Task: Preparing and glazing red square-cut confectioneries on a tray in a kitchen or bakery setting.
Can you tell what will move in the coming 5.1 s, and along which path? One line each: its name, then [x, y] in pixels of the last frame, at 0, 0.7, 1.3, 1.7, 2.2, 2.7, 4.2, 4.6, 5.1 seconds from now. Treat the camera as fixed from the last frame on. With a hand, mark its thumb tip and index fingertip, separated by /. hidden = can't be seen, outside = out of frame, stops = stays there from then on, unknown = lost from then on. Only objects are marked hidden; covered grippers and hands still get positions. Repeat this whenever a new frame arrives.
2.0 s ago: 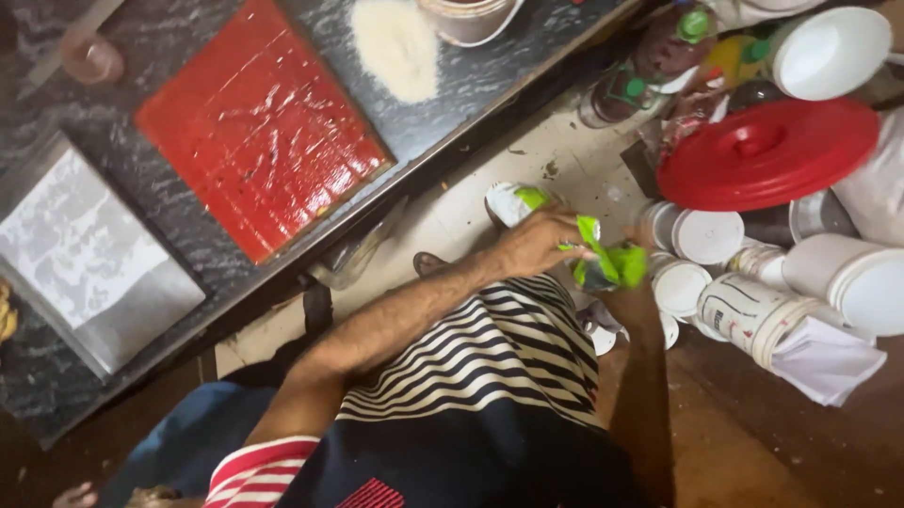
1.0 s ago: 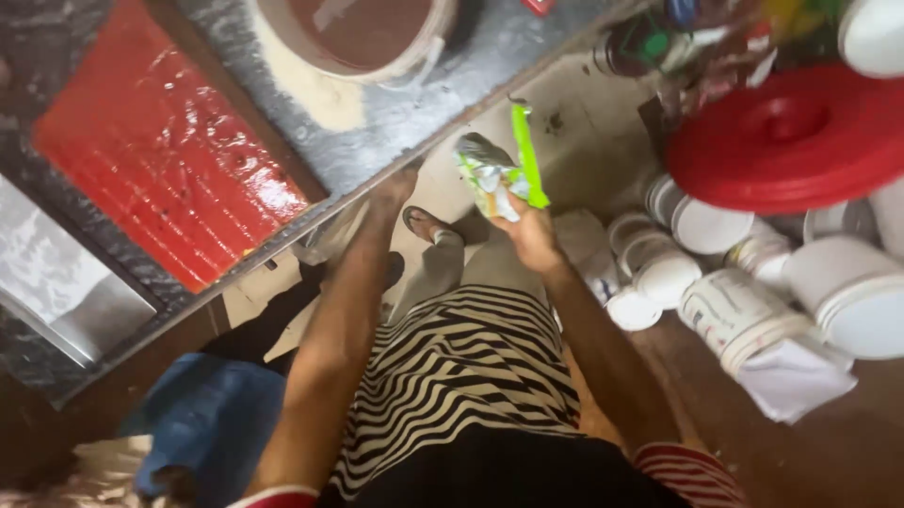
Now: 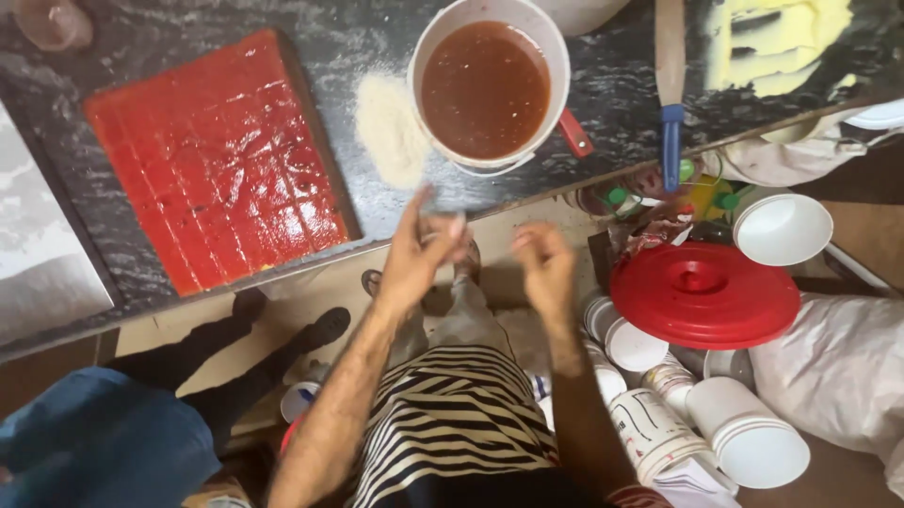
small white bucket of syrup: [489, 85] [490, 104] [551, 101] [568, 112] [568, 112] [568, 112] [568, 112] [568, 112] [570, 104]
red-handled knife: [573, 133] [611, 136] [641, 138] [661, 140] [661, 140] [661, 140] [661, 140] [661, 140] hidden
left hand: [458, 228]/[435, 193] [481, 172]/[439, 128] [527, 163]/[476, 121] [495, 222]/[466, 187] [389, 145]/[353, 121] [355, 116]/[353, 75] [371, 54]/[383, 58] [264, 54]/[309, 40] [116, 322]/[126, 319]
right hand: [520, 241]/[519, 233] [626, 169]/[641, 151] [636, 134]/[635, 112] [599, 215]/[606, 196] [435, 158]/[449, 118] [394, 142]/[384, 91] [409, 212]/[391, 133] [472, 199]/[443, 170] [631, 140]/[621, 123]

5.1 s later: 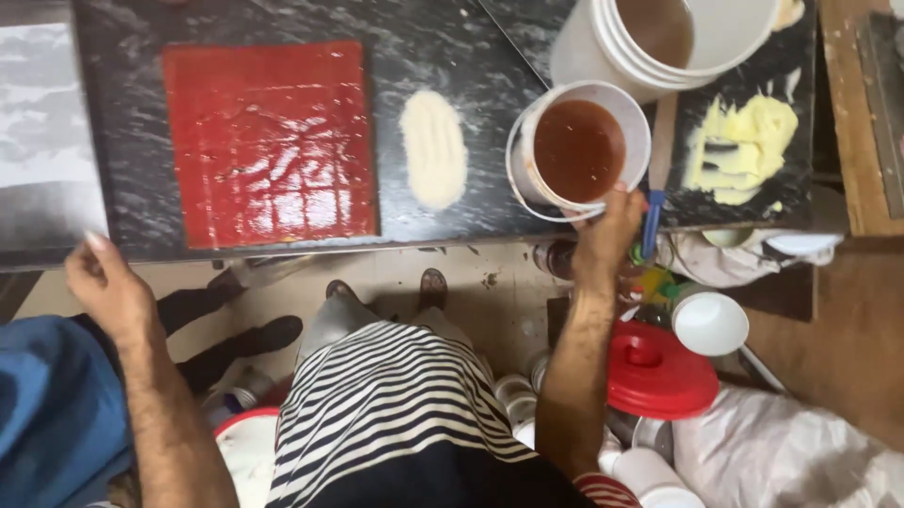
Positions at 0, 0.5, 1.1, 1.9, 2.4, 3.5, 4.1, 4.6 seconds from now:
red-topped cake piece: [181, 71] [181, 71] [187, 59] [633, 117] [597, 159] [597, 155] [587, 160] [627, 162]
left hand: [99, 236]/[103, 240] [168, 238]/[82, 219] [167, 242]/[85, 209] [181, 265]/[94, 229] [182, 273]/[100, 241] [183, 271]/[97, 242] [184, 273]/[97, 244] [189, 277]/[98, 245]
right hand: [624, 185]/[616, 173] [618, 185]/[639, 192] [130, 46]/[158, 26] [605, 118]/[635, 88] [577, 172]/[593, 156] [566, 171]/[595, 145] [570, 165]/[600, 144] [655, 167]/[636, 134]

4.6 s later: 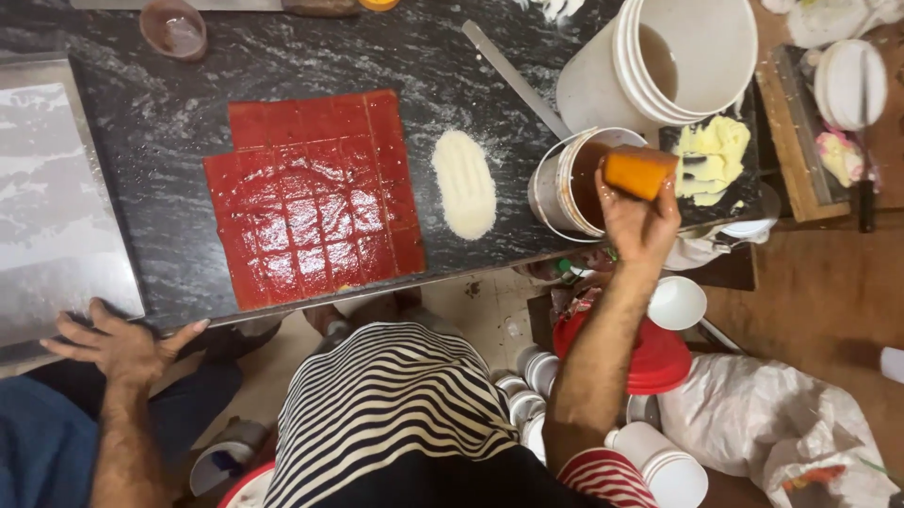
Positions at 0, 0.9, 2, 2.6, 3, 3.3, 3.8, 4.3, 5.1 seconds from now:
red-topped cake piece: [637, 172] [639, 173] [633, 165] [628, 173] [626, 169] [598, 168] [590, 168] [629, 160] [635, 163]
right hand: [672, 177]/[645, 149] [669, 183]/[655, 151] [666, 169]/[644, 146] [660, 178]/[639, 147] [641, 172]/[639, 144] [577, 180]/[605, 154] [583, 177]/[604, 155] [666, 168]/[636, 143] [658, 179]/[650, 148]

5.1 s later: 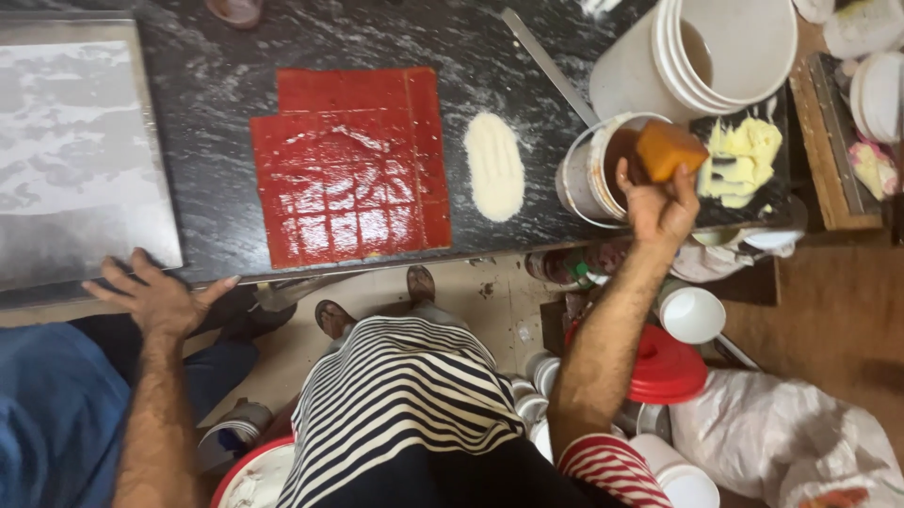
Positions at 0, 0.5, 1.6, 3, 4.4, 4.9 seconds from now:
red-topped cake piece: [670, 151] [685, 151] [598, 70] [495, 99] outside outside
left hand: [233, 284]/[129, 256] [230, 283]/[129, 254] [243, 278]/[141, 250] [229, 278]/[127, 251] [207, 264]/[155, 234] [200, 285]/[121, 246]
right hand: [693, 166]/[685, 138] [713, 172]/[687, 137] [580, 77]/[637, 54] [496, 90]/[516, 81] outside [223, 54]/[244, 27]

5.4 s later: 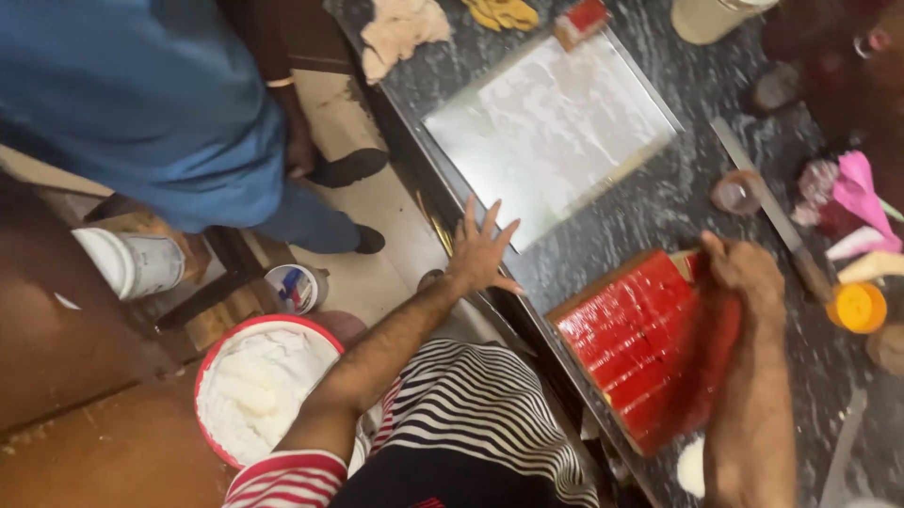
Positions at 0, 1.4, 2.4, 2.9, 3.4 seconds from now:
red-topped cake piece: [715, 262] outside outside outside outside
left hand: [520, 298]/[519, 221] [523, 292]/[510, 210] [476, 266]/[476, 194] [498, 278]/[485, 195] [489, 269]/[479, 191]
right hand: [705, 236]/[714, 243] outside outside outside outside

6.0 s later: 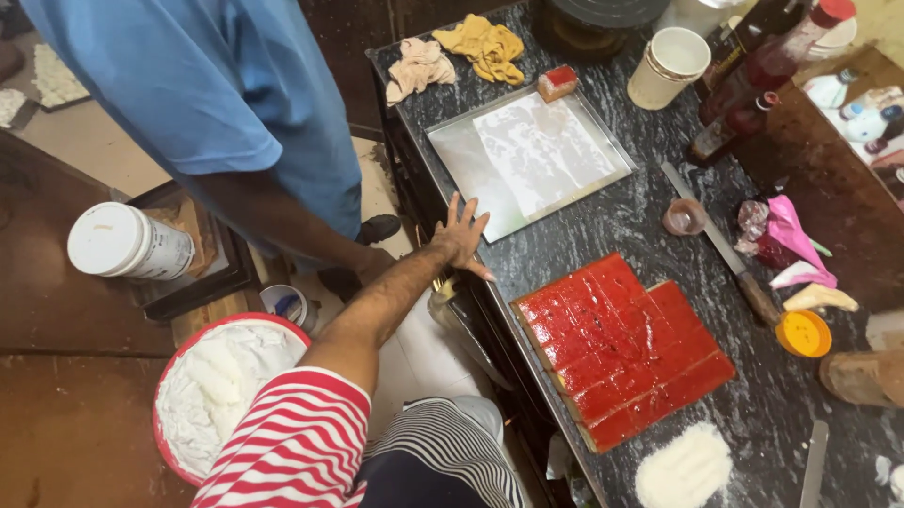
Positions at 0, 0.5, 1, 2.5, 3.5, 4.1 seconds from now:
red-topped cake piece: hidden hidden outside outside [574, 131] [581, 107]
left hand: [489, 284]/[485, 214] [486, 287]/[481, 215] [481, 310]/[476, 230] [501, 326]/[484, 244] [495, 325]/[491, 264] [493, 321]/[488, 265]

